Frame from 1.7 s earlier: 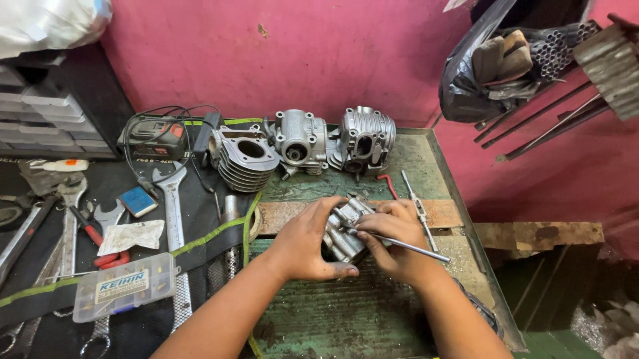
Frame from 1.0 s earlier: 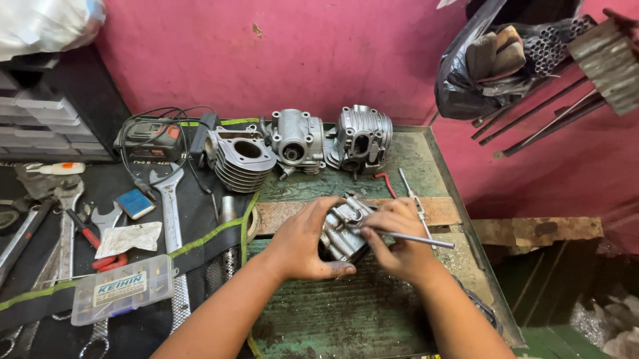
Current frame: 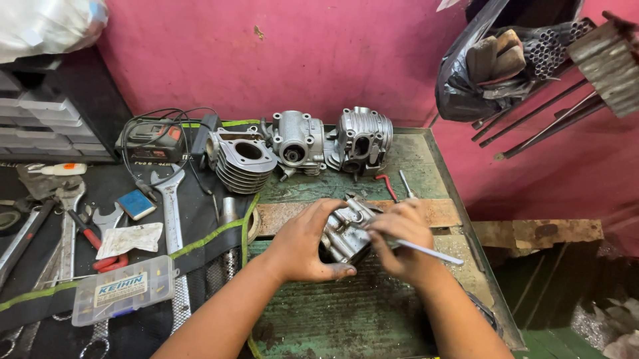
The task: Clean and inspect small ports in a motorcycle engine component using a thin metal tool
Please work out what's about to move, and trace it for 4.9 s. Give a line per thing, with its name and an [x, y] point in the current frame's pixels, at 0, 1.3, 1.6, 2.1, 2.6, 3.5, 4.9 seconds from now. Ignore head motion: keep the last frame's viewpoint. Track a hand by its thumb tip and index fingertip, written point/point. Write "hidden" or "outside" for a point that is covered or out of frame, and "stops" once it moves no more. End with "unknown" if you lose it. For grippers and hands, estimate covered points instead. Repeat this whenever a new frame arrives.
thin metal rod tool: [411, 246] [402, 245] [399, 257] [393, 255] [392, 251] [385, 256] [396, 239]
right hand: [368, 233]/[366, 234] [365, 233]/[366, 232] [355, 245]/[355, 242] [354, 240]/[352, 236] [352, 239]/[348, 238] [348, 242]/[348, 241] [357, 232]/[355, 232]

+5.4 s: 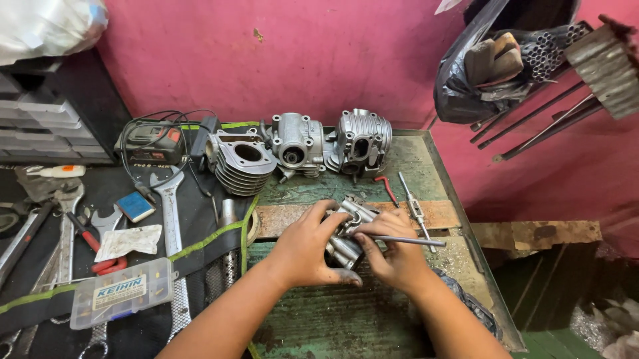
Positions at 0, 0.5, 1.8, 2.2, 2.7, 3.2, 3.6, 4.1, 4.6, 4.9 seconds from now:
thin metal rod tool: [396, 238] [401, 250] [401, 247] [401, 244] [401, 238] [399, 249] [418, 239] [411, 243] [401, 256] [407, 254]
right hand: [358, 233]/[354, 232] [361, 234]/[358, 233] [358, 234]/[355, 231] [356, 238]/[351, 237] [357, 239]/[353, 239] [359, 233]/[359, 231] [373, 228]/[370, 230] [369, 232]/[365, 230] [361, 233]/[359, 228] [364, 234]/[360, 229]

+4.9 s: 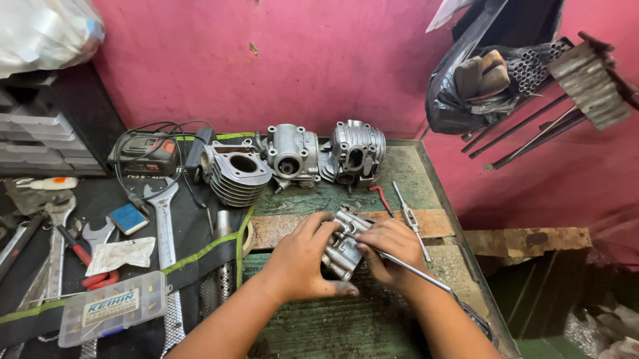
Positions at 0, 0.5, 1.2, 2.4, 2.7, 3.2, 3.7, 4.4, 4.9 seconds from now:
thin metal rod tool: [402, 264] [394, 256] [414, 242] [398, 220] [397, 220] [397, 219] [402, 214] [389, 221] [387, 219]
left hand: [355, 295]/[338, 225] [356, 297]/[338, 220] [357, 291]/[340, 219] [357, 296]/[340, 216] [357, 295]/[340, 214] [358, 294]/[340, 214] [357, 295]/[342, 214] [358, 292]/[342, 214] [356, 289]/[340, 208]
right hand: [360, 245]/[356, 240] [354, 242]/[348, 235] [371, 234]/[368, 238] [359, 223]/[354, 228] [357, 224]/[352, 229] [358, 223]/[354, 227] [365, 218]/[359, 220] [354, 218]/[351, 218] [348, 213]/[345, 208]

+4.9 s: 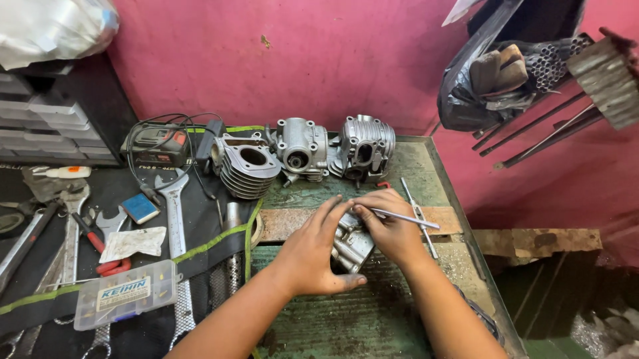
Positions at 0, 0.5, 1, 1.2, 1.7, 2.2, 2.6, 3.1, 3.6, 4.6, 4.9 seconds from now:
silver motorcycle cylinder head: [351, 239] [350, 240] [348, 232] [354, 235] [354, 231] [348, 225] [348, 223] [346, 219] [361, 221] [361, 245] [362, 253]
thin metal rod tool: [395, 214] [417, 223] [439, 219] [447, 223] [436, 221] [420, 213] [411, 215] [395, 220] [415, 209] [399, 206] [390, 216]
left hand: [363, 283]/[349, 202] [356, 252]/[335, 202] [356, 262]/[334, 200] [362, 278]/[339, 207] [357, 275]/[337, 209] [359, 268]/[331, 213] [359, 253]/[326, 210] [362, 251]/[324, 207] [358, 249]/[335, 207] [361, 275]/[344, 201] [360, 288]/[357, 221]
right hand: [356, 207]/[353, 203] [384, 205]/[371, 204] [410, 202]/[392, 192] [419, 207]/[402, 196] [409, 205]/[399, 187] [394, 204]/[377, 194] [387, 208]/[375, 207] [383, 211]/[380, 220] [387, 212]/[403, 212] [370, 223]/[382, 212] [365, 227]/[374, 220]

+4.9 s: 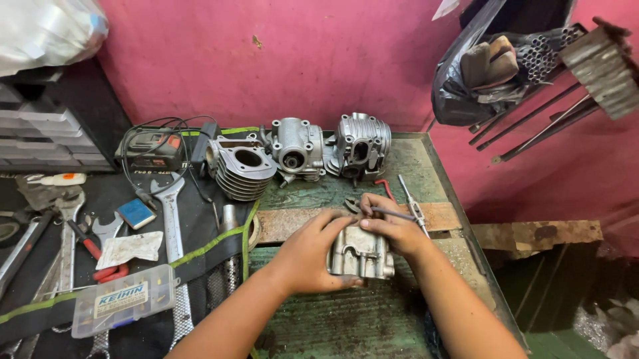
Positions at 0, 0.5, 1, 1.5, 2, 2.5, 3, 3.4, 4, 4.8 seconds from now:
silver motorcycle cylinder head: [359, 250] [356, 237] [348, 226] stops
thin metal rod tool: [387, 212] [432, 210] [424, 228] [411, 234] [413, 240] [415, 240] [415, 236] [402, 245] [405, 224] [407, 230]
left hand: [359, 286]/[354, 219] [361, 264]/[338, 211] [354, 252]/[331, 204] [353, 251]/[336, 205] stops
right hand: [362, 225]/[372, 217] [411, 192]/[388, 196] [388, 219]/[385, 223] [379, 223]/[379, 229] [376, 232]/[374, 231] [374, 236]/[376, 240] [375, 232]/[375, 237] [370, 232]/[373, 235] [373, 226]/[379, 236] [367, 223]/[364, 226]

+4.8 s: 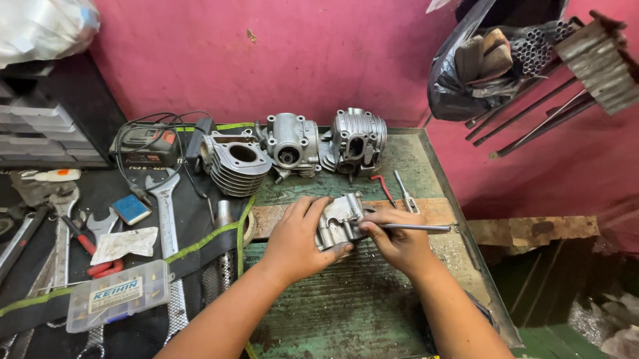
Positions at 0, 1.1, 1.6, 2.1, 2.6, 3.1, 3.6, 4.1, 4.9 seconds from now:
thin metal rod tool: [401, 226] [412, 208] [415, 202] [410, 216] [421, 217] [412, 219] [385, 247] [398, 257] [395, 242]
right hand: [361, 220]/[359, 222] [374, 207]/[372, 218] [379, 206]/[378, 218] [374, 218]/[372, 225] [380, 216]/[376, 225] [372, 220]/[370, 228] [346, 239]/[342, 232] [355, 250]/[345, 239] [354, 245]/[353, 246]

